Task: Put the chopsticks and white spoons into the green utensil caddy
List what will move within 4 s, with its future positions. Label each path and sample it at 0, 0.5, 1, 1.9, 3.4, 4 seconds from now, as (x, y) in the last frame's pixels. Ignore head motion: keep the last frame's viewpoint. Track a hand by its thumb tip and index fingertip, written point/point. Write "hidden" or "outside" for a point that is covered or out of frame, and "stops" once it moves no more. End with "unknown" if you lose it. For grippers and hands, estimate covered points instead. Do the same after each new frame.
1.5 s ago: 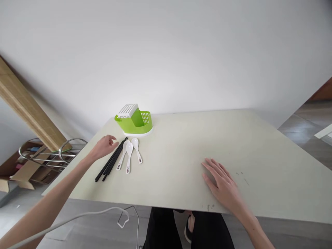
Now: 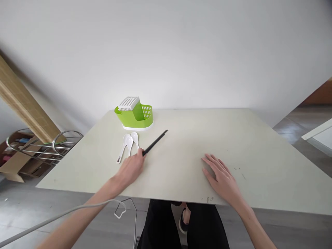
pair of black chopsticks: (147, 150) (174, 149) (171, 156) stops
pair of black chopsticks: (147, 150) (174, 150) (173, 154) stops
pair of black chopsticks: (148, 151) (174, 151) (177, 158) stops
white spoon: (136, 141) (136, 141) (136, 141) (132, 141) (204, 153) (204, 157)
white spoon: (130, 145) (130, 145) (130, 145) (129, 143) (202, 153) (196, 159)
white spoon: (124, 147) (124, 147) (124, 147) (127, 141) (200, 150) (194, 154)
left hand: (144, 156)/(142, 155) (166, 159)/(169, 156) (158, 149)/(150, 148) (130, 149)/(124, 150) (199, 165)/(198, 154) (161, 121)/(157, 111)
right hand: (204, 170)/(201, 158) (205, 167)/(201, 156) (205, 168)/(202, 156) (205, 169)/(202, 158) (213, 163)/(212, 152) (219, 163)/(218, 155)

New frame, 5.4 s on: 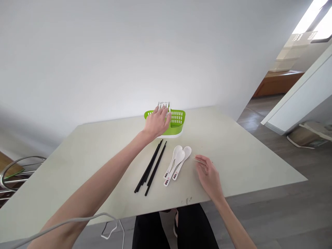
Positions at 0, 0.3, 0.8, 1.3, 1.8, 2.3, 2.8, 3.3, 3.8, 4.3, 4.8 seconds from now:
pair of black chopsticks: (148, 166) (148, 166) (148, 166) (142, 167) (125, 170) (137, 188) (145, 189) (151, 184) (161, 179) (184, 166) (186, 175)
left hand: (170, 114)/(169, 111) (175, 118)/(173, 113) (150, 149)/(150, 148) (140, 169)/(140, 172) (120, 175)/(122, 180) (140, 185)/(144, 191) (145, 200)/(143, 208) (146, 200)/(145, 216) (155, 188)/(158, 204) (149, 138)/(150, 132) (154, 133)/(156, 126)
right hand: (197, 162)/(196, 157) (197, 163)/(195, 158) (196, 164)/(195, 159) (195, 164)/(194, 160) (196, 164)/(194, 159) (139, 166)/(136, 174) (149, 168)/(149, 180) (153, 166)/(153, 182) (162, 163)/(160, 177) (193, 150)/(184, 166) (195, 158)/(185, 174)

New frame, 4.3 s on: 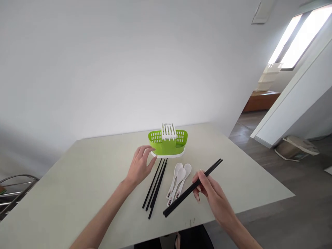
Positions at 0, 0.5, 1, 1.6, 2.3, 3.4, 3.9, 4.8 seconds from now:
pair of black chopsticks: (193, 187) (196, 196) (192, 183) (151, 131) (148, 134) (150, 131) stops
pair of black chopsticks: (153, 184) (153, 184) (153, 184) (153, 184) (153, 184) (153, 190) (140, 176) (141, 130)
left hand: (156, 157)/(156, 151) (159, 152)/(161, 144) (137, 159)/(135, 154) (131, 166)/(130, 163) (132, 167)/(132, 164) (160, 177)/(157, 176) (128, 180)/(133, 183) (140, 128)/(136, 129)
right hand: (201, 173)/(192, 187) (203, 181)/(194, 195) (196, 174)/(188, 184) (147, 129)/(149, 135) (145, 138)/(148, 137) (206, 172)/(205, 170) (214, 174)/(212, 171) (215, 174)/(212, 172)

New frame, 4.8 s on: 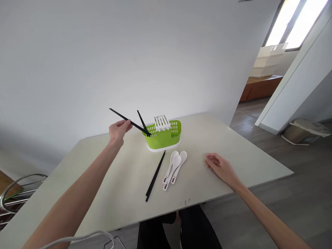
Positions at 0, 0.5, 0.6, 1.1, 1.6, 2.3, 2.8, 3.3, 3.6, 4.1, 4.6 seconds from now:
pair of black chopsticks: (130, 122) (137, 125) (138, 126) (141, 127) stops
pair of black chopsticks: (156, 176) (156, 176) (156, 176) (156, 176) (147, 164) (150, 162) (147, 159) (140, 149) (121, 115) (152, 120) (152, 123)
left hand: (131, 120)/(128, 122) (143, 128)/(139, 129) (144, 129)/(140, 130) (154, 157)/(150, 158) (141, 169)/(144, 172) (144, 152)/(145, 154) (142, 153)/(143, 154) (133, 143)/(133, 145) (122, 112)/(119, 114) (154, 117)/(151, 119) (154, 124)/(152, 122)
right hand: (207, 159)/(206, 158) (207, 159)/(205, 158) (207, 158)/(205, 159) (207, 159)/(206, 159) (207, 159)/(206, 159) (159, 173)/(153, 180) (163, 174)/(161, 181) (174, 170)/(169, 168) (199, 161)/(196, 160) (202, 160)/(199, 161) (202, 160)/(199, 162)

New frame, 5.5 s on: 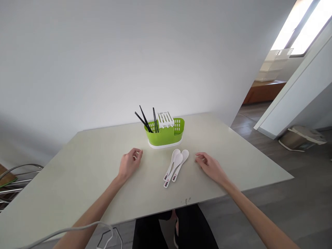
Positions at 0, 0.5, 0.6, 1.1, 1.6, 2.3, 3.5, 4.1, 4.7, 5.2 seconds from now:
white spoon: (181, 163) (180, 165) (185, 165) (162, 125) (142, 128) stops
white spoon: (174, 168) (174, 168) (174, 168) (174, 168) (174, 168) (174, 168) (152, 118) (146, 130) stops
left hand: (143, 151)/(141, 154) (130, 160)/(130, 165) (130, 161)/(130, 165) (130, 162)/(131, 166) (129, 163)/(130, 167) (131, 164)/(132, 168) stops
right hand: (197, 158)/(195, 157) (188, 153)/(190, 158) (192, 154)/(195, 159) (176, 113)/(180, 116) (144, 123)/(147, 124) (173, 144)/(172, 144) (160, 108)/(162, 110) (149, 131)/(148, 130) (154, 142)/(152, 141) (174, 154)/(176, 159)

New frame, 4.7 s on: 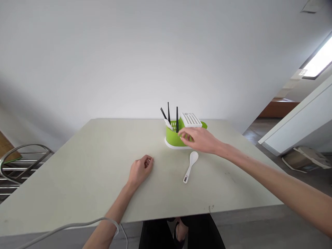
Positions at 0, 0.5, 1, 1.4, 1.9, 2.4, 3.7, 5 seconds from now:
green utensil caddy: (184, 134) (184, 134) (184, 134) (184, 134) (184, 134) (186, 134) (212, 126) (217, 124)
pair of black chopsticks: (169, 114) (169, 114) (169, 114) (169, 114) (169, 114) (169, 114) (203, 107) (204, 106)
pair of black chopsticks: (164, 115) (164, 115) (164, 115) (164, 115) (164, 115) (164, 115) (198, 108) (200, 107)
pair of black chopsticks: (177, 120) (177, 120) (177, 120) (177, 120) (177, 120) (177, 120) (210, 111) (211, 111)
white spoon: (168, 124) (168, 124) (168, 124) (168, 124) (168, 124) (168, 124) (202, 117) (204, 115)
white spoon: (170, 127) (170, 127) (170, 127) (170, 127) (170, 127) (170, 127) (204, 119) (205, 117)
white spoon: (191, 165) (190, 166) (195, 118) (179, 124) (176, 131) (177, 130) (210, 121) (211, 120)
right hand: (184, 140)/(180, 138) (195, 155)/(197, 160) (206, 111)/(206, 115) (185, 120)/(183, 122) (180, 130)/(178, 132) (184, 137)/(185, 118) (215, 127)/(218, 113) (210, 158)/(209, 148)

